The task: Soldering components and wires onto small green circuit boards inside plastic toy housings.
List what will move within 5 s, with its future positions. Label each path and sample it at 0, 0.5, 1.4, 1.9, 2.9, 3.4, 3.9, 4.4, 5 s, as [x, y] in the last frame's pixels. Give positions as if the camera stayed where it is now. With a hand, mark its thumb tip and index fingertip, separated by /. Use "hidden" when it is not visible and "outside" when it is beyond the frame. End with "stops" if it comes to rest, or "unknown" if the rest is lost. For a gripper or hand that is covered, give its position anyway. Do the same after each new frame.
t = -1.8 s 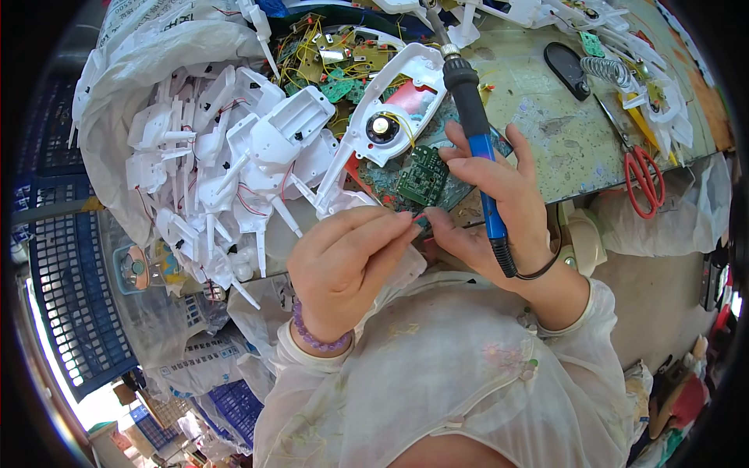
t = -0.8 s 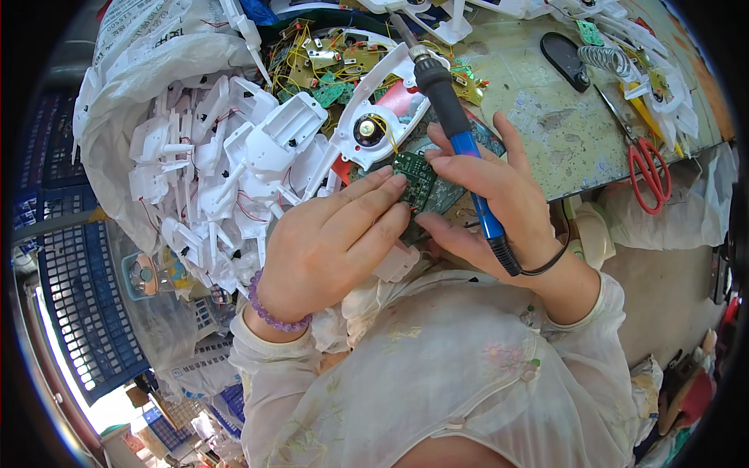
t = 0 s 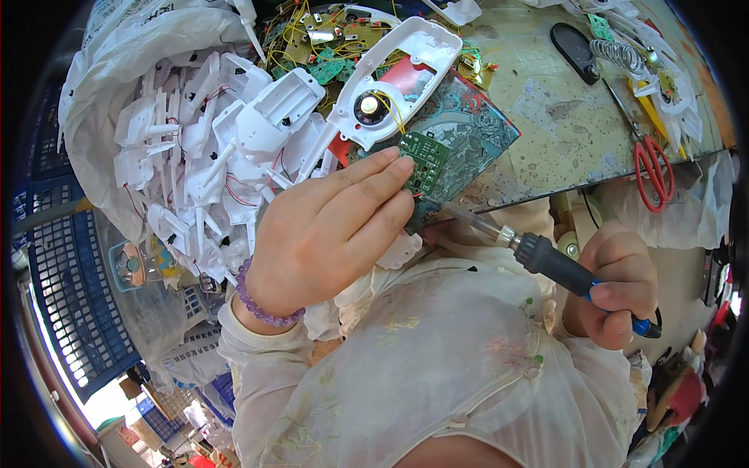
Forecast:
blue and black soldering iron: [564, 270] [562, 264] [591, 262] [678, 89] [628, 61] stops
white toy frame with speaker: [389, 88] [389, 88] [389, 88] [389, 88] [352, 131] [265, 328] [357, 226] [398, 277] [374, 245]
small green circuit board: [424, 163] [424, 162] [428, 162] [419, 166] [389, 208] [304, 391] [353, 290] [361, 322] [339, 263]
white battery housing with wires: [398, 248] [398, 250] [403, 249] [396, 250] [355, 228] [386, 251] [399, 299] [423, 311] [391, 284]
left hand: [384, 215]/[399, 192] [384, 216]/[399, 193] [387, 217]/[399, 193] [383, 219]/[397, 194] [365, 251]/[340, 253] [340, 259]/[374, 221] [334, 272]/[399, 245] [337, 265]/[409, 236] [341, 274]/[352, 213]
right hand: [615, 327]/[597, 289] [619, 317]/[596, 281] [641, 314]/[624, 279] unknown

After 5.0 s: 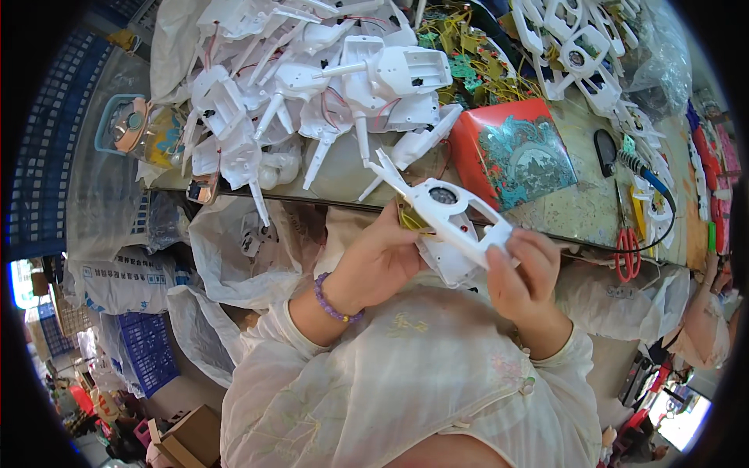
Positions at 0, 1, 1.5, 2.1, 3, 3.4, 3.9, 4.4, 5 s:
white battery housing with wires: [410, 70] [410, 70] [420, 74] [447, 252] [440, 194] [436, 194] [445, 202] [458, 219] [464, 232]
white toy frame with speaker: [582, 53] [582, 53] [582, 53] [582, 53] [582, 53] [588, 55] [649, 57] [518, 116] [525, 113]
small green circuit board: hidden hidden hidden hidden hidden hidden [573, 99] [495, 197] [495, 198]
left hand: [415, 227]/[431, 184] [215, 205]/[189, 200] [336, 83]/[330, 73] [362, 167]/[385, 147] [448, 174]/[448, 156] [443, 171]/[439, 157] [450, 175]/[451, 160] [477, 218]/[490, 203] [481, 208]/[489, 193]
right hand: [494, 255]/[487, 253] [438, 276]/[431, 266] [454, 273]/[454, 262] [504, 249]/[491, 215] [524, 152]/[531, 129] [568, 88]/[564, 82] [698, 123]/[697, 104] [571, 104]/[565, 99] [492, 221]/[517, 197]

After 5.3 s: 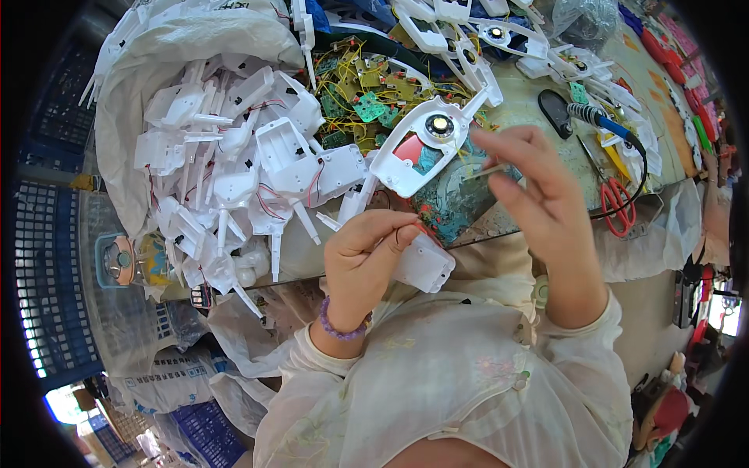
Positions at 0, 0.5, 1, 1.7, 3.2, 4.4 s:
blue and black soldering iron: [604, 122] [604, 122] [604, 122] [604, 122] [604, 122] [557, 275]
white battery housing with wires: [421, 263] [421, 259] [428, 270] [433, 262] [432, 266] [438, 261]
small green circuit board: [482, 173] [446, 198] [460, 194] [456, 195] [464, 185] [471, 194]
left hand: [413, 234]/[413, 221] [417, 229]/[414, 218] [430, 248]/[432, 235] [431, 246]/[433, 231] [443, 216]/[449, 208] [433, 226]/[445, 221]
right hand: [493, 186]/[480, 150] [462, 208]/[460, 189] [459, 253]/[459, 240] [467, 219]/[479, 193] [587, 124]/[610, 132] [580, 339]/[584, 305]

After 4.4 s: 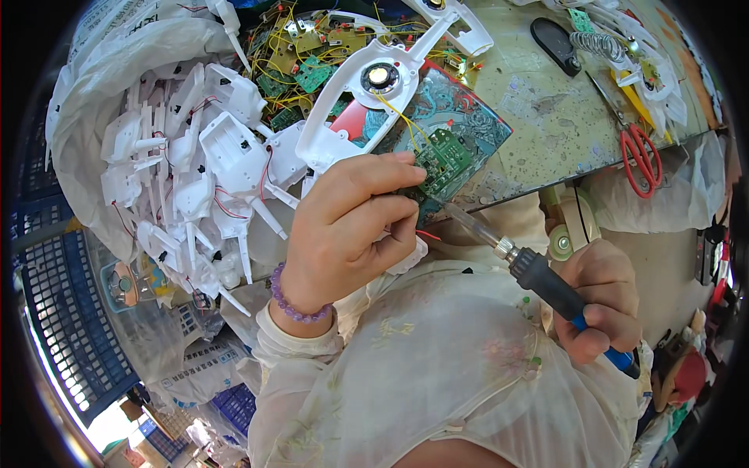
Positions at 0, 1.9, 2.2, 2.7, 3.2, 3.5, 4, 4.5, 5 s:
blue and black soldering iron: [552, 288] [574, 146] [505, 137] [499, 130] [490, 133] [486, 132] stops
white battery housing with wires: [405, 254] [403, 260] [407, 256] [390, 240] [395, 249] [409, 236] stops
small green circuit board: [442, 161] [438, 160] [431, 161] [433, 155] [430, 155] stops
left hand: [398, 207]/[406, 203] [406, 209]/[408, 204] [408, 221]/[411, 207] [400, 250]/[409, 239] [382, 222]/[374, 207] [399, 200]/[394, 184] [398, 191]/[392, 181] [397, 195]/[396, 181] [395, 188]/[388, 175]
right hand: [581, 358]/[593, 314] [538, 247]/[593, 161] [444, 214]/[458, 189] [442, 220]/[458, 181] [441, 224]/[452, 187] [439, 227]/[451, 188] [439, 228]/[451, 184] [441, 226]/[450, 184] [445, 222]/[455, 174]

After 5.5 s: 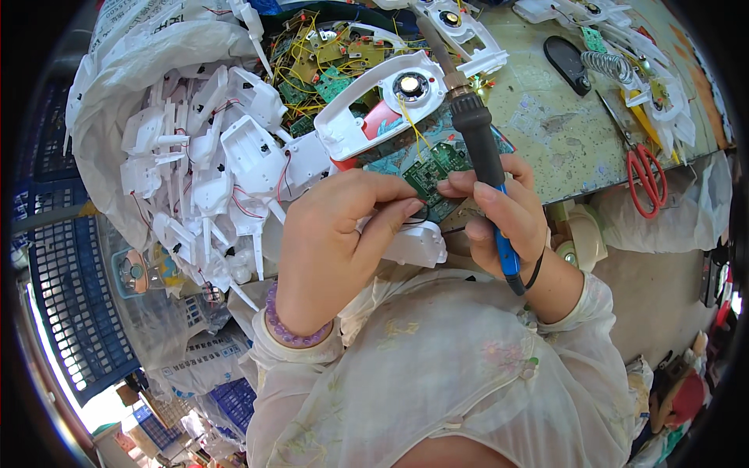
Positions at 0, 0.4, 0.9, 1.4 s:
blue and black soldering iron: [481, 145] [479, 146] [478, 146] [574, 286]
right hand: [447, 229]/[459, 187] [445, 232]/[457, 190] [452, 240]/[467, 177] [612, 356]/[606, 311]

